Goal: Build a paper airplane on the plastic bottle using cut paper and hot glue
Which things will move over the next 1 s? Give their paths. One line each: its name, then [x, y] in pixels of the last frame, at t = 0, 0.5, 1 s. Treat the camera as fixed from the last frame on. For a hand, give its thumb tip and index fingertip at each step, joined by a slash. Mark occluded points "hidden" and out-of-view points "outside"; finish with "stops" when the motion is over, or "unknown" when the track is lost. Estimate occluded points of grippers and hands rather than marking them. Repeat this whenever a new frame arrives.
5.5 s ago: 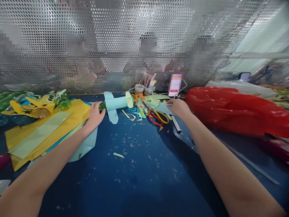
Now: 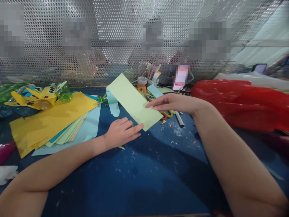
light green paper strip: [134, 102] [135, 114] [136, 124]
left hand: [139, 133]/[143, 125] [137, 133]/[139, 131] [140, 140]/[139, 138]
right hand: [155, 110]/[145, 108] [151, 120]/[141, 118] [154, 131]/[143, 127]

